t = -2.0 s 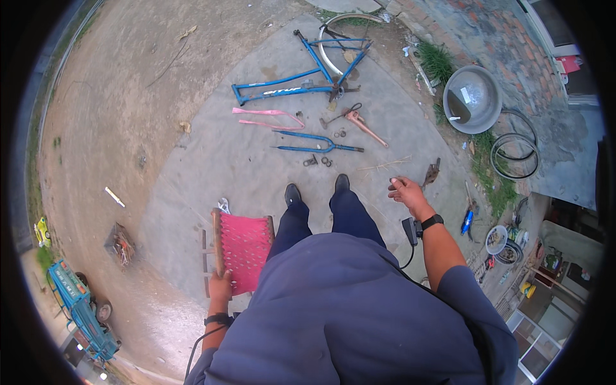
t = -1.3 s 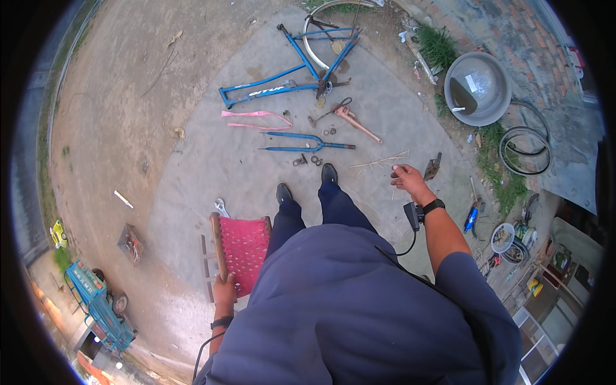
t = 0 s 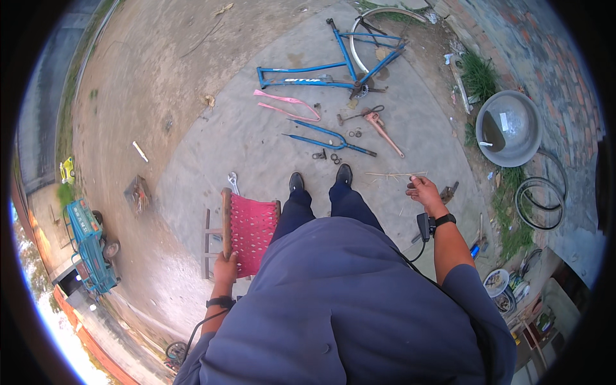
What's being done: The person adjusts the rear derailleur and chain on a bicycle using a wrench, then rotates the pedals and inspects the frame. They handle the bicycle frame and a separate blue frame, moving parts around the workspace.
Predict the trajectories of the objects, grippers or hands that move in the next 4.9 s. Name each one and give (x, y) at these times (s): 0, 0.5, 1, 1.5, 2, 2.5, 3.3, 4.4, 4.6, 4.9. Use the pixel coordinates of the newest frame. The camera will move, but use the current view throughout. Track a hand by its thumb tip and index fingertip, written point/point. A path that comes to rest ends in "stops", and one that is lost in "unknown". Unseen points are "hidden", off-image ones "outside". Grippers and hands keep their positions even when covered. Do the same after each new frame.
folding stool with red woven seat: (245, 236) (246, 237) (246, 238) (246, 237) (248, 239) (245, 237) (334, 190) stops
blue bicycle frame: (331, 82) (331, 82) (331, 82) (331, 82) (331, 82) (331, 82) (331, 82) (341, 87) stops
light blue pedal on crank arm: hidden hidden hidden hidden hidden hidden (332, 78) (363, 115) (377, 118) (380, 119)
left hand: (234, 253)/(229, 254) (236, 255)/(230, 256) (235, 255)/(229, 256) (236, 256)/(229, 256) (241, 259)/(234, 258) (265, 263)/(262, 262) (322, 228)/(322, 229) (287, 114)/(287, 118) (300, 98)/(301, 105) (296, 89)/(299, 93)
right hand: (413, 178)/(410, 180) (412, 176)/(409, 179) (410, 175)/(408, 178) (410, 175)/(408, 179) (409, 174)/(409, 177) (374, 144)/(381, 147) (328, 81)/(330, 67) (354, 112)/(355, 105) (368, 113)/(370, 107) (371, 113)/(373, 107)

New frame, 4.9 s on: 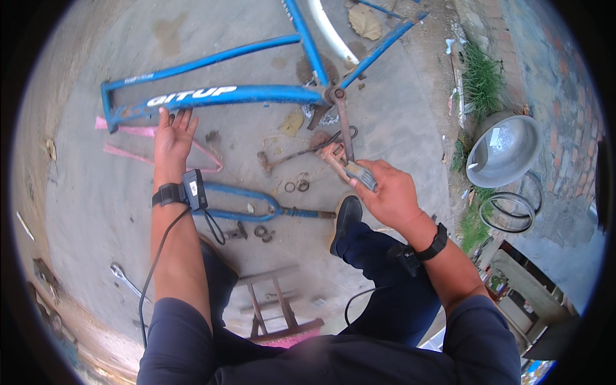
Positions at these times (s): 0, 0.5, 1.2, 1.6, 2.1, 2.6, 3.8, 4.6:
blue bicycle frame: (269, 93) (274, 89) (311, 113) (299, 124) (298, 139) (299, 137) (306, 157) (306, 158)
light blue pedal on crank arm: (361, 174) (346, 175) (289, 142) (289, 152) (293, 163) (286, 164) (304, 176) (304, 176)
left hand: (162, 107)/(175, 109) (148, 79)/(152, 78) (209, 135)/(186, 113) (244, 177)/(234, 143) (276, 208)/(260, 167) (262, 200)/(253, 164) (302, 216)/(284, 189) (304, 221)/(281, 185)
right hand: (356, 181)/(360, 162) (352, 192)/(355, 171) (311, 192)/(318, 167) (334, 229)/(341, 188) (335, 280)/(343, 236) (332, 289)/(337, 247) (440, 244)/(446, 194) (434, 242)/(444, 195)

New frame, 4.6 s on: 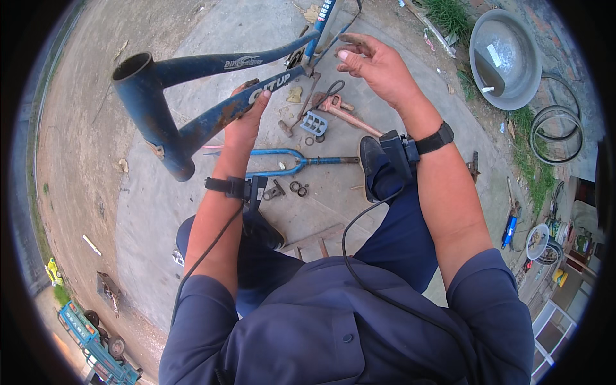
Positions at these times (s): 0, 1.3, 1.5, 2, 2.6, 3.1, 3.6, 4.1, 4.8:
blue bicycle frame: (281, 82) (273, 75) (271, 74) (267, 72) (266, 68) (264, 67) (265, 66) (265, 66) (270, 69)
hammer with looped metal handle: (311, 109) (311, 109) (311, 109) (311, 109) (311, 108) (307, 136) (303, 141) stops
reddish pipe wrench: (350, 117) (350, 117) (350, 117) (350, 117) (350, 117) (350, 117) (340, 107) (340, 113) (329, 115)
left hand: (268, 92)/(256, 83) (243, 83)/(237, 77) (240, 82)/(235, 76) (232, 84)/(226, 77) (224, 88)/(222, 78) (219, 86)/(218, 76) (221, 88)/(219, 78) (217, 86)/(216, 77) (233, 92)/(227, 79)
right hand: (340, 55)/(340, 37) (348, 56)/(349, 40) (351, 57)/(351, 41) (340, 108)/(347, 100) (334, 104)/(335, 88) (342, 128)/(345, 125) (357, 128)/(358, 121) (351, 122)/(347, 121) (337, 118)/(335, 117)

